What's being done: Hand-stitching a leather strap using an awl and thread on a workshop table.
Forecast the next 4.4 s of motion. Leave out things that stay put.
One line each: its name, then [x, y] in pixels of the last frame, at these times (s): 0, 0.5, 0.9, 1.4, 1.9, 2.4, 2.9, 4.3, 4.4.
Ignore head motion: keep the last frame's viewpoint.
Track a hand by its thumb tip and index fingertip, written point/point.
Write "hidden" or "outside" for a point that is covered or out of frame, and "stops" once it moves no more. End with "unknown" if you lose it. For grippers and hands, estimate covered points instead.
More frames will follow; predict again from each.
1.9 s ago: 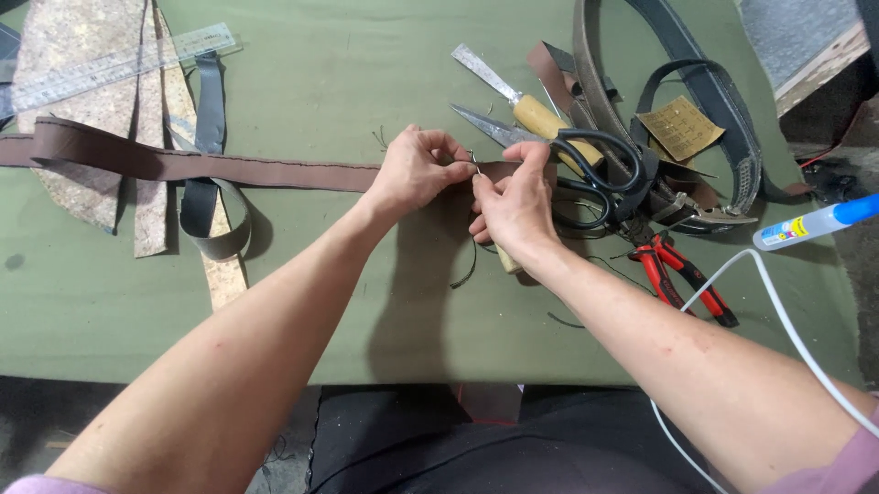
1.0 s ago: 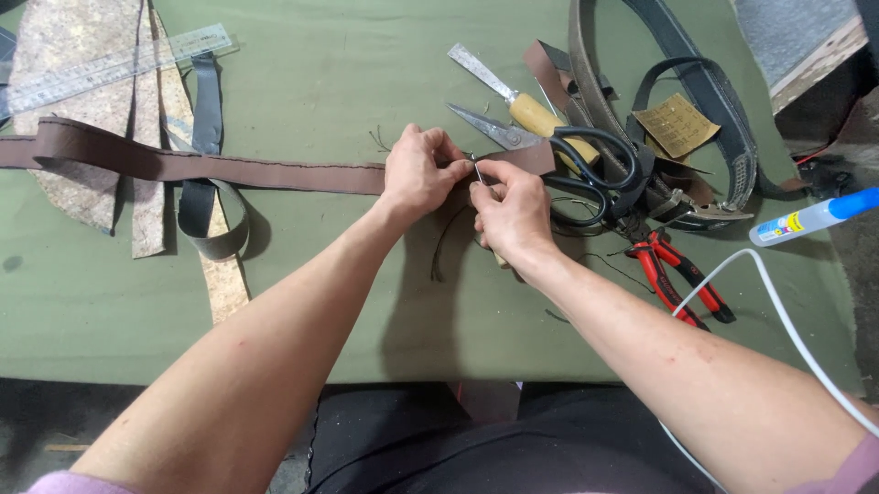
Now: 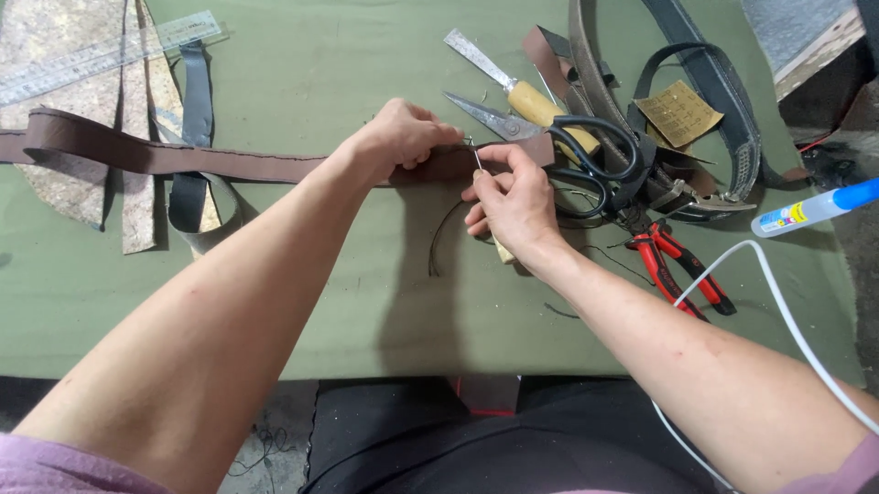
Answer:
wooden-handled stitching awl: [494, 228] [495, 229] [494, 226] [491, 229] [486, 222] [512, 191] [490, 219] [502, 219] [503, 220]
left hand: [455, 139]/[448, 146] [475, 159]/[468, 149] [471, 154]/[466, 148] [466, 148]/[463, 146] [459, 146]/[459, 146] stops
right hand: [481, 173]/[480, 159] [482, 172]/[481, 157] [484, 171]/[480, 155] [486, 174]/[480, 149] [481, 174]/[477, 144] [486, 155]/[489, 148] [476, 167]/[471, 137] stops

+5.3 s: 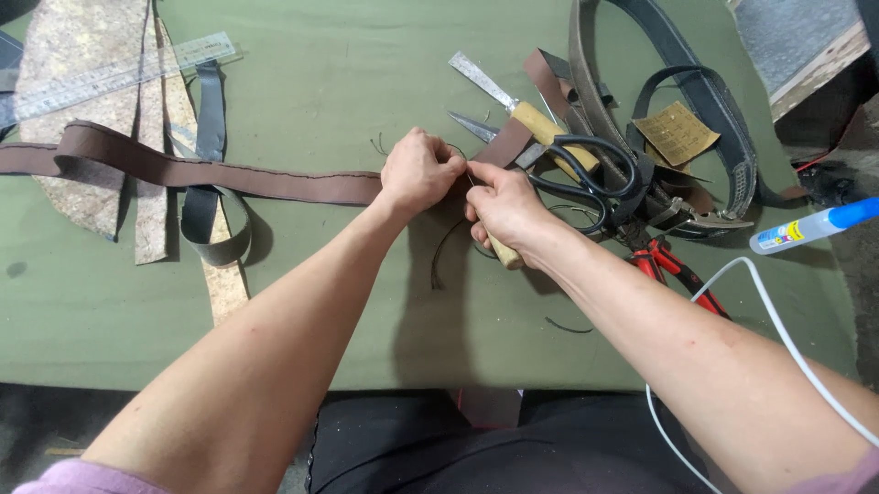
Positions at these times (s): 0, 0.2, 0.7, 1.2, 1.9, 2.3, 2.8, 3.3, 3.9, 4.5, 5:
wooden-handled stitching awl: [497, 242] [495, 246] [485, 218] [493, 243] [496, 240] [521, 203] [519, 208] [515, 206] [497, 216] [500, 223] [492, 239]
right hand: [477, 197]/[470, 166] [474, 199]/[473, 168] [466, 180]/[471, 161] [470, 199]/[469, 163] [475, 194]/[467, 169] [492, 176]/[496, 171] [490, 177]/[488, 171] [489, 175]/[477, 165] [477, 177]/[479, 159] [479, 186]/[480, 159] [475, 191]/[476, 170]

